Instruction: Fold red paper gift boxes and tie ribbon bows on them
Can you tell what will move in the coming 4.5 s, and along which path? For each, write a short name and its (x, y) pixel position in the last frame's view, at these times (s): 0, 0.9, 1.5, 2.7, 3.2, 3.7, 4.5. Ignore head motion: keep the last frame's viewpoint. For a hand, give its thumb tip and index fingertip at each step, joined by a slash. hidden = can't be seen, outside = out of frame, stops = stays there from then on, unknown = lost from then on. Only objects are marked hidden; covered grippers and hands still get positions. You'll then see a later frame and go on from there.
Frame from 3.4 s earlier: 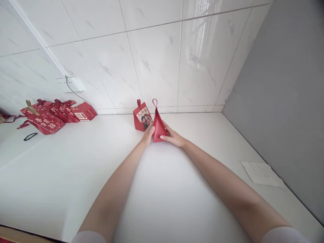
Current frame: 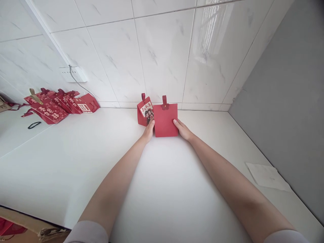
red gift box with clear window: (166, 120) (165, 120) (165, 124) (162, 131) (162, 131) (166, 130) (168, 131)
right hand: (174, 120)/(169, 117) (173, 121)/(169, 119) (175, 119)/(171, 116) (174, 126)/(170, 122) stops

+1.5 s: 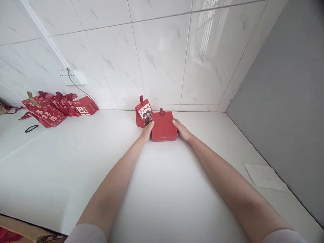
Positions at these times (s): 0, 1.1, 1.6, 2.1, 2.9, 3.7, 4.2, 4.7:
red gift box with clear window: (164, 126) (161, 132) (161, 133) (165, 132) (167, 133) (165, 130) (162, 123) (162, 127)
right hand: (174, 121)/(170, 118) (172, 128)/(168, 124) (172, 128)/(168, 124) (173, 129)/(171, 118) (173, 129)/(173, 118) (173, 121)/(173, 115) (167, 129)/(166, 116) (164, 135)/(168, 118)

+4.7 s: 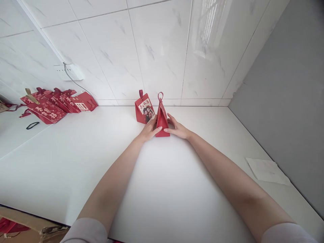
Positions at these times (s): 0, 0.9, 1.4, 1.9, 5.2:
left hand: (163, 127)/(161, 117) (158, 116)/(157, 105) (159, 119)/(164, 109) (158, 120)/(164, 109) (161, 121)/(156, 109)

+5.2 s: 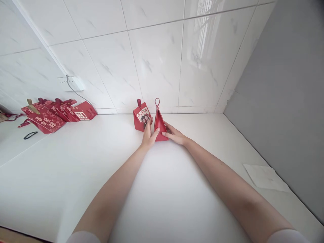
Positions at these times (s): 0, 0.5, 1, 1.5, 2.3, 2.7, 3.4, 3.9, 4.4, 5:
red gift box with clear window: (160, 127) (160, 126) (161, 125) (164, 129) (165, 135) (165, 136) (165, 136) (164, 136) (165, 136) (163, 139)
left hand: (159, 130)/(154, 118) (156, 127)/(157, 121) (152, 126)/(153, 120) (153, 129)/(158, 126) (162, 124)/(165, 121) (161, 126)/(164, 121) (161, 126)/(163, 124) (160, 125)/(162, 124) (161, 124)/(162, 123) (163, 122)/(164, 126)
right hand: (162, 135)/(163, 122) (162, 134)/(163, 122) (170, 126)/(170, 120) (173, 125)/(168, 123) (175, 115)/(168, 118) (169, 119)/(167, 122) (168, 120)/(168, 123) (167, 123)/(168, 123) (168, 123)/(167, 122) (166, 125)/(167, 127)

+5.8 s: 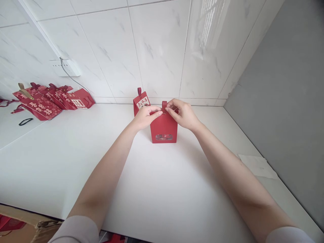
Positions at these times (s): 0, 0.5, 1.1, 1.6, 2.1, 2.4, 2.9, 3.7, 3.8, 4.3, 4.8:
red gift box with clear window: (164, 127) (165, 127) (165, 127) (165, 127) (165, 125) (164, 115) (163, 115) (162, 126) (161, 125) (163, 124) (164, 120)
left hand: (164, 112)/(165, 114) (163, 111)/(163, 115) (163, 111)/(164, 114) (163, 114)/(164, 114) (164, 113)/(163, 112) (155, 115)/(156, 115) (155, 116)/(157, 116) (149, 122)/(155, 123) (149, 122)/(155, 124) (151, 120)/(156, 123) (152, 118)/(156, 123)
right hand: (168, 108)/(167, 111) (169, 114)/(169, 112) (169, 111)/(168, 113) (165, 115)/(169, 114) (166, 114)/(169, 116) (170, 116)/(169, 115) (170, 116)/(168, 116) (170, 130)/(169, 125) (170, 131)/(170, 126) (170, 129)/(169, 125) (172, 126)/(173, 117)

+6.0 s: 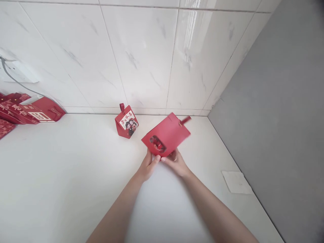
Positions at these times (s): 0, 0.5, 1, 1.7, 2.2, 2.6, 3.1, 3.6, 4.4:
red gift box with clear window: (166, 136) (154, 145) (157, 139) (154, 139) (153, 140) (154, 139) (156, 138) (157, 142) (146, 146)
left hand: (158, 155)/(157, 141) (139, 161)/(137, 141) (132, 146)/(143, 141) (131, 144)/(141, 138) (132, 141)/(139, 135) (135, 141)/(141, 137) (140, 143)/(142, 139) (142, 145)/(140, 136) (121, 142)/(136, 137)
right hand: (163, 158)/(164, 146) (167, 152)/(165, 153) (165, 153)/(161, 154) (162, 157)/(160, 157) (161, 158)/(160, 159) (163, 157)/(161, 156) (165, 151)/(160, 154) (160, 152)/(152, 157) (151, 164)/(146, 173)

